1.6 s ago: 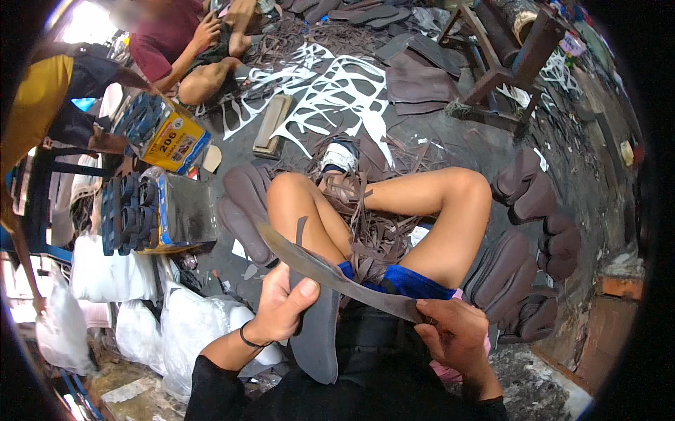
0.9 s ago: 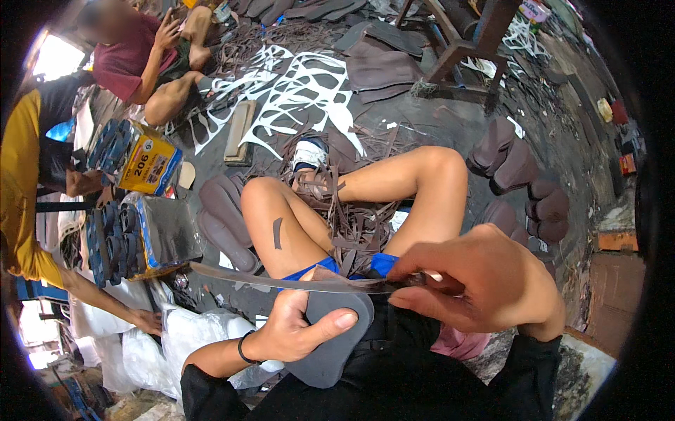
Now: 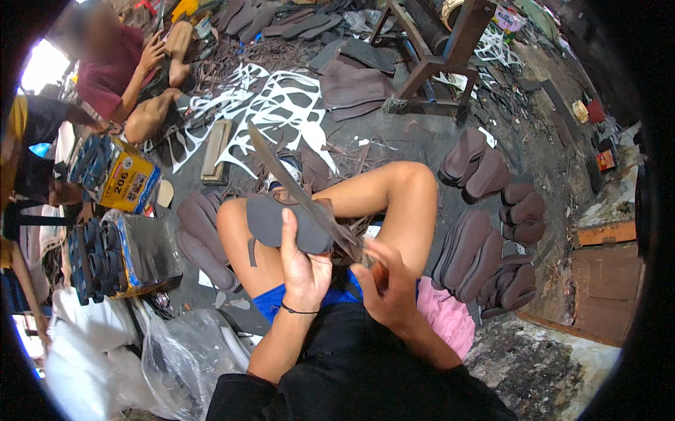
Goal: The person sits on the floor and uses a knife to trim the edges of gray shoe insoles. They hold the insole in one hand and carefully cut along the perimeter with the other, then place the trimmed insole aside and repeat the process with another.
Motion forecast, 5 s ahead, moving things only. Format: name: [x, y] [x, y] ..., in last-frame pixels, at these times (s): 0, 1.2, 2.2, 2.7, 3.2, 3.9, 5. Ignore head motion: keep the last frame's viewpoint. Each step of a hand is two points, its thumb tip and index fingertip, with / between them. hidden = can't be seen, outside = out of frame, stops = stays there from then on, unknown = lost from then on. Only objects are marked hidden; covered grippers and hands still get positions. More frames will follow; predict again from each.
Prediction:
long knife with orange handle: [322, 219] [316, 298] [300, 277] [291, 295] [306, 273] [336, 345] [399, 225]
gray and brown insole: [290, 224] [273, 271] [256, 303] [268, 323] [237, 315] [291, 369] [244, 226]
left hand: [280, 214]/[299, 202] [273, 284]/[293, 286] [213, 253]/[220, 244] [229, 274]/[232, 257] [237, 289]/[230, 268] [320, 363]/[317, 343] [265, 241]/[249, 225]
right hand: [356, 275]/[363, 251] [354, 321]/[354, 305] [344, 306]/[343, 286] [344, 316]/[344, 294] [357, 301]/[356, 281] [393, 357]/[389, 337] [419, 262]/[414, 247]

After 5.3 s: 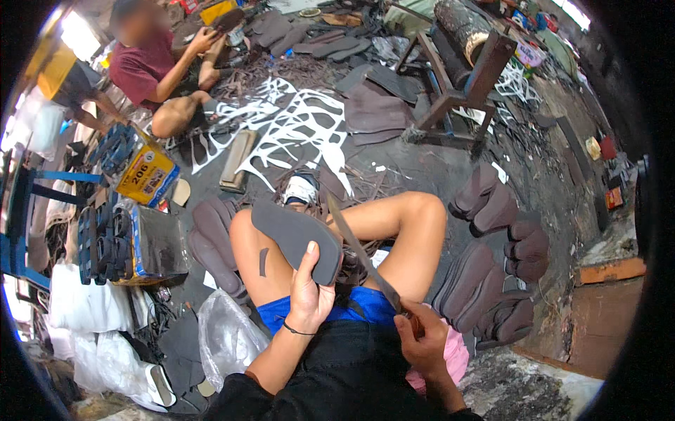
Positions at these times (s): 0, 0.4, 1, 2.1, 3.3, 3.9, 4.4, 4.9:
long knife with orange handle: [374, 274] [362, 299] [352, 232] [471, 250] [432, 158] [406, 167] [362, 117] [354, 114]
gray and brown insole: [298, 240] [295, 249] [284, 260] [429, 241] hidden hidden hidden hidden
clear plastic bag: [232, 339] [232, 339] [232, 339] [232, 339] [265, 403] [210, 366] [172, 330] [172, 330]
left hand: [309, 246]/[317, 236] [306, 260]/[316, 253] [317, 298]/[312, 284] [299, 245]/[290, 216] [234, 383]/[228, 375] [164, 293]/[136, 286] [253, 231]/[238, 224] [256, 229]/[240, 221]
right hand: [396, 319]/[404, 303] [387, 330]/[392, 316] [363, 275]/[355, 276] [441, 274]/[438, 273] [414, 190]/[410, 183] [386, 193]/[390, 190] [351, 132]/[362, 127] [359, 134]/[367, 124]

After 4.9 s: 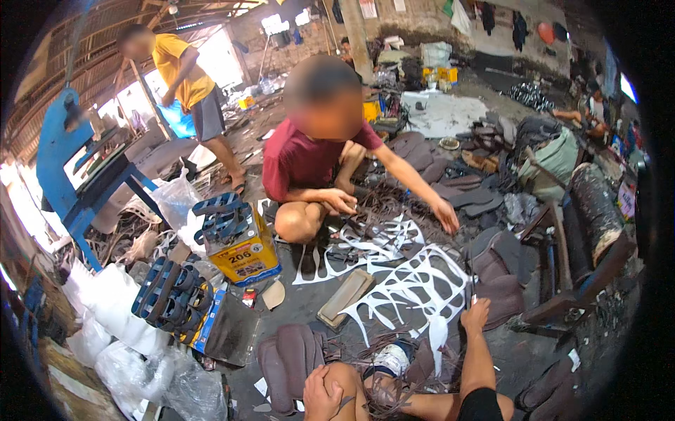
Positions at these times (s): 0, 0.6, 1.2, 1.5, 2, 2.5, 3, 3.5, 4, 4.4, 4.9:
long knife with orange handle: [471, 286] [474, 406] outside outside outside outside outside outside [398, 402] [392, 404] [443, 386]
gray and brown insole: [487, 263] [375, 420] outside outside outside outside outside outside outside outside outside
gray and brown insole: [512, 256] [411, 403] outside outside outside outside outside outside outside [419, 410] [419, 410]
left hand: [338, 385]/[326, 371] [378, 405]/[372, 387] outside outside outside/[391, 420] outside outside outside outside outside outside
right hand: [468, 309]/[480, 301] outside outside outside outside outside outside outside [388, 417]/[388, 407] outside/[388, 420] [424, 417]/[414, 403]

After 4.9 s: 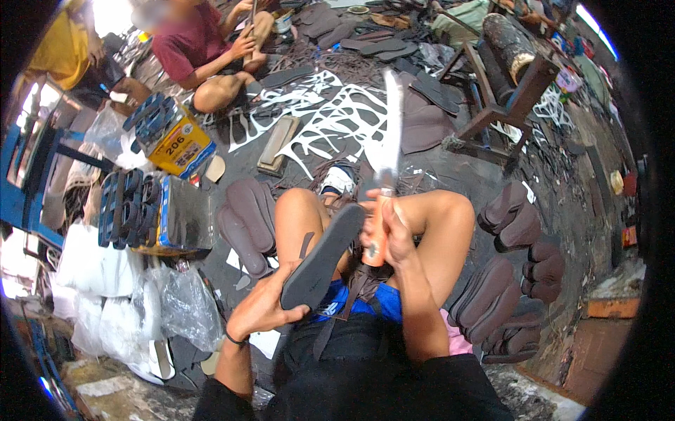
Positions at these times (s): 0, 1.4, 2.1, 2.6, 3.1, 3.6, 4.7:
long knife with orange handle: [387, 168] [324, 273] [332, 311] [322, 250] [352, 329] [349, 328] [408, 274]
gray and brown insole: [322, 258] [304, 290] [296, 315] [305, 310] [292, 333] [313, 356] [339, 226]
left hand: [308, 309]/[304, 256] [287, 276]/[310, 280] [259, 263]/[260, 241] [278, 269]/[275, 240] [308, 321]/[304, 291] [346, 356]/[349, 331] [351, 235]/[357, 225]
right hand: [383, 205]/[368, 197] [358, 308]/[361, 284] [378, 338]/[380, 318] [370, 285]/[371, 263] [401, 350]/[401, 330] [396, 355]/[396, 334] [421, 323]/[429, 307]

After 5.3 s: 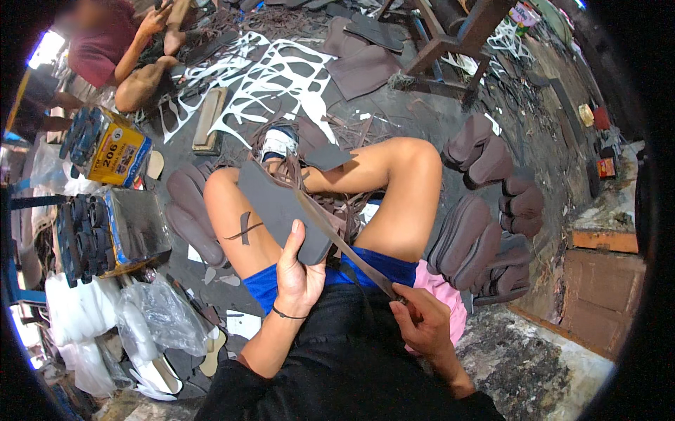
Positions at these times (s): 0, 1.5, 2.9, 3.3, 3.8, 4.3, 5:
long knife with orange handle: [359, 263] [272, 193] [304, 287] [307, 297] [301, 300] [334, 217] [343, 262]
gray and brown insole: [285, 213] [273, 238] [260, 327] [284, 346] [301, 348] [289, 243] [283, 229]
left hand: [291, 225]/[304, 213] [271, 263]/[290, 256] [226, 282]/[249, 265] [278, 312]/[288, 295] [324, 310]/[326, 286] [300, 260]/[328, 256] [292, 232]/[305, 223]
right hand: [393, 306]/[397, 288] [298, 220]/[301, 205] [368, 313]/[369, 290] [391, 327]/[386, 295] [362, 308]/[335, 267] [356, 244]/[343, 218] [380, 300]/[386, 280]

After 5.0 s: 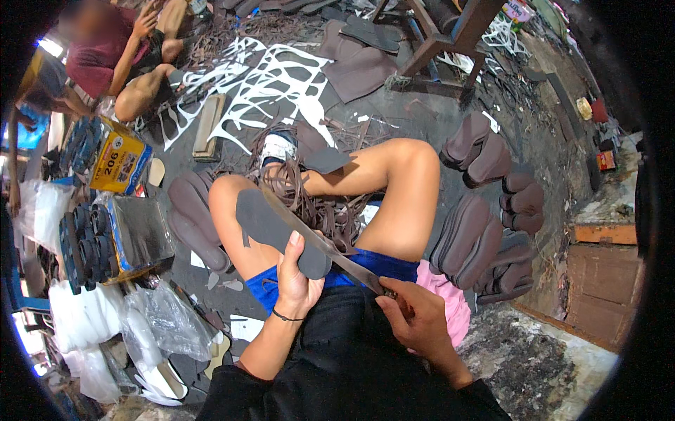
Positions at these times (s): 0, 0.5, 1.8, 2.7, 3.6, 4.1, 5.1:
long knife with orange handle: [343, 263] [326, 264] [518, 247] [360, 208] [301, 232] [315, 185] [296, 269]
gray and brown insole: [283, 232] [288, 251] hidden hidden hidden hidden hidden
gray and brown insole: [321, 154] [321, 154] [304, 124] [265, 203] [274, 237] [300, 279] [263, 313]
left hand: [291, 234]/[304, 225] [309, 270]/[314, 255] [256, 147]/[248, 152] [269, 216]/[287, 214] [265, 244]/[293, 248] [289, 271]/[278, 240] [221, 256]/[223, 235]
right hand: [381, 300]/[386, 280] [343, 291]/[349, 272] [495, 256]/[491, 254] [365, 249]/[364, 229] [342, 267]/[345, 248] [320, 260]/[322, 239] [353, 301]/[351, 277]

